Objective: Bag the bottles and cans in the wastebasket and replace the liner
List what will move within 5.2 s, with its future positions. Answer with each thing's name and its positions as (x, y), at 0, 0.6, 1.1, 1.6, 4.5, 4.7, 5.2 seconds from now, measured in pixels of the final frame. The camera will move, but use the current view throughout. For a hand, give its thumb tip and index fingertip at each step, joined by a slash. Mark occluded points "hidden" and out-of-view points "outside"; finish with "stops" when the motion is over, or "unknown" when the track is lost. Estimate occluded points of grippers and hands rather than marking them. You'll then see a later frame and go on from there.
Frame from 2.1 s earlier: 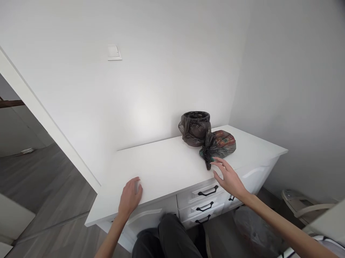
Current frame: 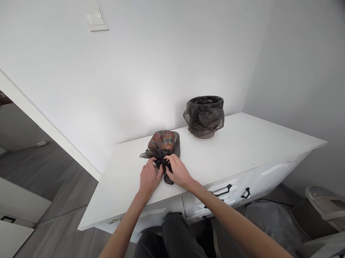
dark translucent trash bag: (163, 148) (168, 151) (165, 155) (164, 158) (164, 167) (161, 169) (165, 164)
left hand: (161, 166)/(157, 160) (141, 165)/(139, 160) (132, 165)/(129, 165) (117, 165)/(118, 164) unknown
right hand: (169, 167)/(164, 160) (179, 168)/(175, 161) (186, 167)/(184, 162) (188, 168)/(184, 166) stops

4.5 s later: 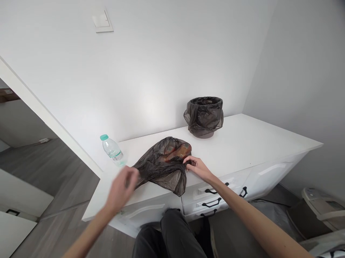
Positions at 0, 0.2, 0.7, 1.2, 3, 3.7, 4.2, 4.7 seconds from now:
dark translucent trash bag: (163, 164) (161, 165) (164, 161) (160, 162) (155, 169) (158, 172) (156, 175) (154, 175)
clear plastic bottle with teal cap: hidden hidden hidden hidden (143, 170) (118, 167) (99, 164) (103, 161)

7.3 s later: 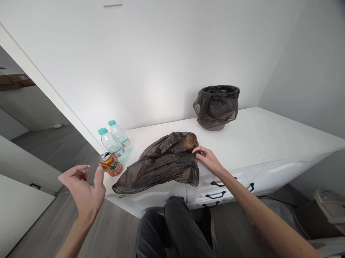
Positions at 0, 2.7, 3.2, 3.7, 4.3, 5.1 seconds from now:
dark translucent trash bag: (163, 163) (162, 173) (164, 176) (166, 176) (167, 177) (171, 196)
orange soda can: (189, 142) hidden (100, 194) (96, 184) (103, 179) (103, 179)
right hand: (196, 157)/(193, 154) (195, 154)/(193, 152) (195, 155)/(193, 153) (196, 156)/(193, 152) (197, 155)/(194, 152) (184, 145)/(184, 138)

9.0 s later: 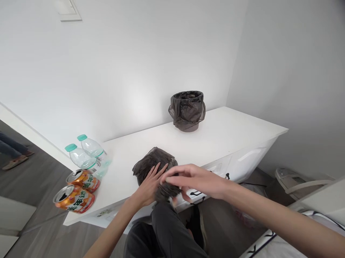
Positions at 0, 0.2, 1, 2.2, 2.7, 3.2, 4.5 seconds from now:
dark translucent trash bag: (156, 171) (155, 174) (149, 170) (154, 170) (164, 160) (205, 142) (204, 141)
left hand: (166, 185)/(168, 171) (160, 187)/(166, 178) (143, 184)/(146, 182) (147, 175)/(151, 164) (139, 170)/(140, 161) (140, 172)/(143, 164) (139, 176)/(139, 167)
right hand: (171, 181)/(163, 181) (149, 159)/(148, 164) (154, 180)/(149, 158) (154, 171)/(151, 163) (156, 170)/(157, 161) (202, 147)/(198, 141) (197, 124)/(194, 116)

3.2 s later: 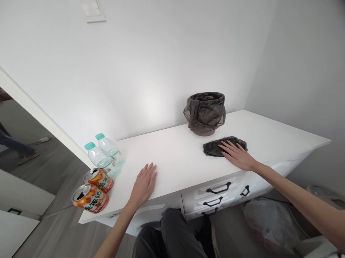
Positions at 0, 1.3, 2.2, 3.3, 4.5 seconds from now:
small wastebasket with dark liner: (205, 113) (205, 113) (199, 118) (167, 143) (167, 143)
clear plastic bottle with teal cap: (109, 148) (109, 148) (109, 148) (109, 148) (110, 157)
left hand: (153, 174)/(156, 166) (152, 179)/(152, 168) (151, 179)/(151, 170) (151, 179)/(152, 169) (100, 140)/(102, 139)
right hand: (221, 153)/(215, 145) (219, 127)/(215, 118) (203, 110)/(202, 106) (203, 148)/(199, 144) (203, 159)/(199, 160)

